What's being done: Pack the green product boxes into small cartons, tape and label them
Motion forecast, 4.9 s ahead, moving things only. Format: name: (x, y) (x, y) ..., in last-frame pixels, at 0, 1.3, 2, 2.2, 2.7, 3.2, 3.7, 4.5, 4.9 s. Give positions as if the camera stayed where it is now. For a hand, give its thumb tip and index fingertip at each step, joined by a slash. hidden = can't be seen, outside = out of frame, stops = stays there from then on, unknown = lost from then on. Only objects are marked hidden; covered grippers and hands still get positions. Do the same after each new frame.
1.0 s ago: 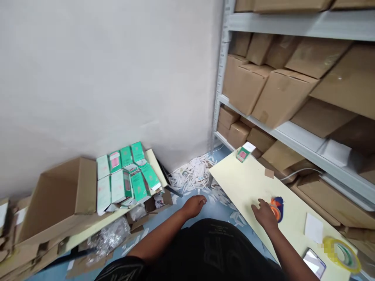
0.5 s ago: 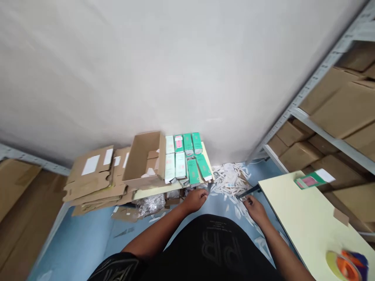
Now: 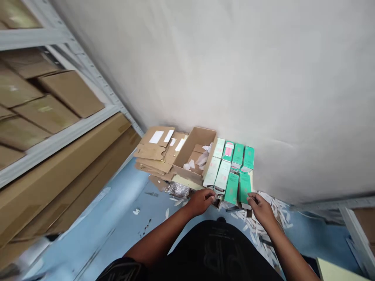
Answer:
small brown carton with white labels: (155, 143) (143, 132) (173, 149) (187, 157) outside outside outside outside outside
left hand: (213, 198)/(216, 198) (148, 137)/(149, 138) unknown
right hand: (248, 198)/(247, 196) (189, 164)/(191, 165) (196, 153)/(203, 150) (219, 172)/(221, 168) outside outside outside outside outside

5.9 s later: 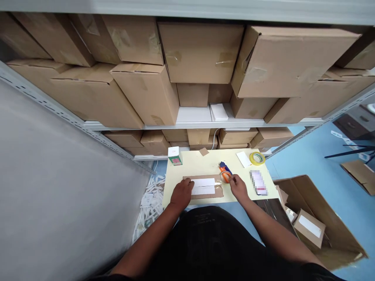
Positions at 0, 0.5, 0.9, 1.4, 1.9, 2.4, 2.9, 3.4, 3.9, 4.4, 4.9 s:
small brown carton with white labels: (204, 187) (204, 187) (201, 188) (193, 194) (196, 195) (198, 190) (199, 190) (198, 193) (206, 194) (213, 185) (214, 185)
blue and orange tape dispenser: (225, 173) (225, 172) (223, 170) (200, 177) (196, 180) (202, 181) (200, 181) (198, 184) (204, 182) (245, 182) (237, 184)
left hand: (189, 187)/(192, 186) (196, 189)/(198, 188) (192, 182)/(196, 185) (185, 182)/(187, 183) (177, 183)/(179, 186) (182, 185)/(184, 189) (195, 197)/(190, 177) (197, 197)/(193, 180) (202, 197)/(201, 176) (204, 194)/(203, 175) (204, 194)/(203, 174)
right hand: (229, 179)/(228, 178) (230, 175)/(231, 175) (228, 176)/(228, 168) (201, 187)/(202, 173) (198, 188)/(200, 178) (205, 189)/(207, 179) (207, 187)/(203, 174) (205, 191)/(200, 177) (212, 189)/(207, 175) (249, 188)/(245, 174) (244, 190)/(238, 178)

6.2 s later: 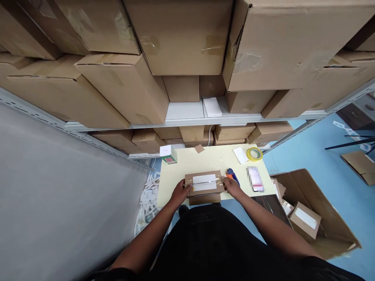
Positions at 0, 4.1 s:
small brown carton with white labels: (204, 184) (207, 193)
left hand: (190, 184)/(189, 179) (184, 214)/(182, 202)
right hand: (223, 177)/(222, 183) (227, 190)/(225, 183)

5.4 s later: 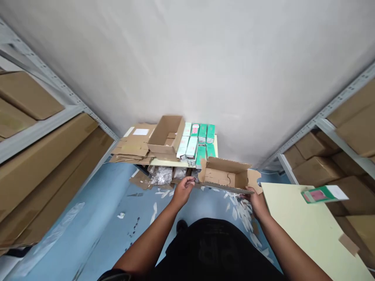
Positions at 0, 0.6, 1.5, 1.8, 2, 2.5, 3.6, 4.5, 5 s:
small brown carton with white labels: (227, 176) (201, 152) (197, 133) (199, 134) (197, 130) (196, 126) (261, 182) (324, 219) (330, 220)
green product box: (323, 194) (323, 194) (323, 194) (323, 194) (323, 194) (323, 194) (323, 194) (323, 194) (322, 184)
crumpled white packing paper: hidden (164, 126) (175, 127) (177, 127) (169, 115) (176, 104) (256, 180) (316, 213) (317, 216)
left hand: (195, 182)/(195, 178) (153, 150)/(156, 150) unknown

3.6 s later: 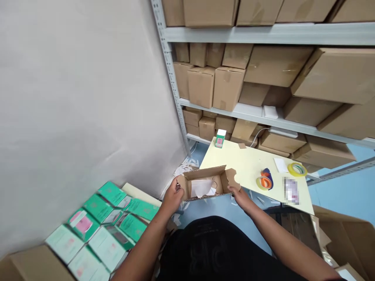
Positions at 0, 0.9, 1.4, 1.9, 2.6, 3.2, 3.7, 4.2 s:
small brown carton with white labels: (206, 183) (237, 152) (239, 150) (240, 148) (240, 152) (238, 151) (236, 154) (238, 155)
blue and orange tape dispenser: (265, 180) (265, 180) (265, 166) (271, 135) stops
green product box: (220, 138) (220, 138) (219, 134) (218, 127) (240, 147) (238, 152) (236, 154) (237, 155)
crumpled white packing paper: (203, 187) (234, 153) (235, 154) (235, 154) hidden hidden hidden hidden
left hand: (182, 190)/(184, 175) (225, 145)/(225, 143) (224, 132)/(221, 127) (214, 122)/(208, 122) (231, 143)/(229, 141) (224, 149)/(225, 147) (226, 152)/(223, 152) (227, 154)/(225, 156)
right hand: (228, 185)/(227, 185) (253, 159)/(250, 162) (268, 163)/(265, 165) (259, 148)/(257, 150) (253, 148)/(251, 149) (253, 158)/(253, 156) (251, 160)/(250, 163) (251, 160)/(249, 162)

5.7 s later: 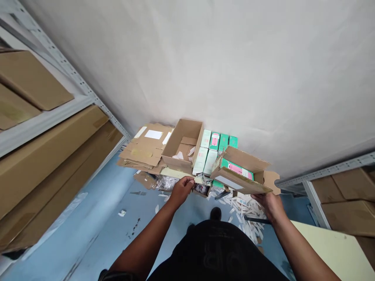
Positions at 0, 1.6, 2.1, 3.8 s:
small brown carton with white labels: (243, 173) (223, 151) (222, 152) (265, 191)
green product box: (237, 169) (219, 151) (218, 151) (262, 191)
crumpled white packing paper: hidden (185, 163) (187, 154) (263, 191)
left hand: (193, 180)/(194, 179) (185, 165)/(186, 161) (182, 156)/(183, 155) unknown
right hand: (258, 185)/(259, 179) (233, 161)/(236, 160) (233, 160)/(233, 161) (283, 219)/(281, 218)

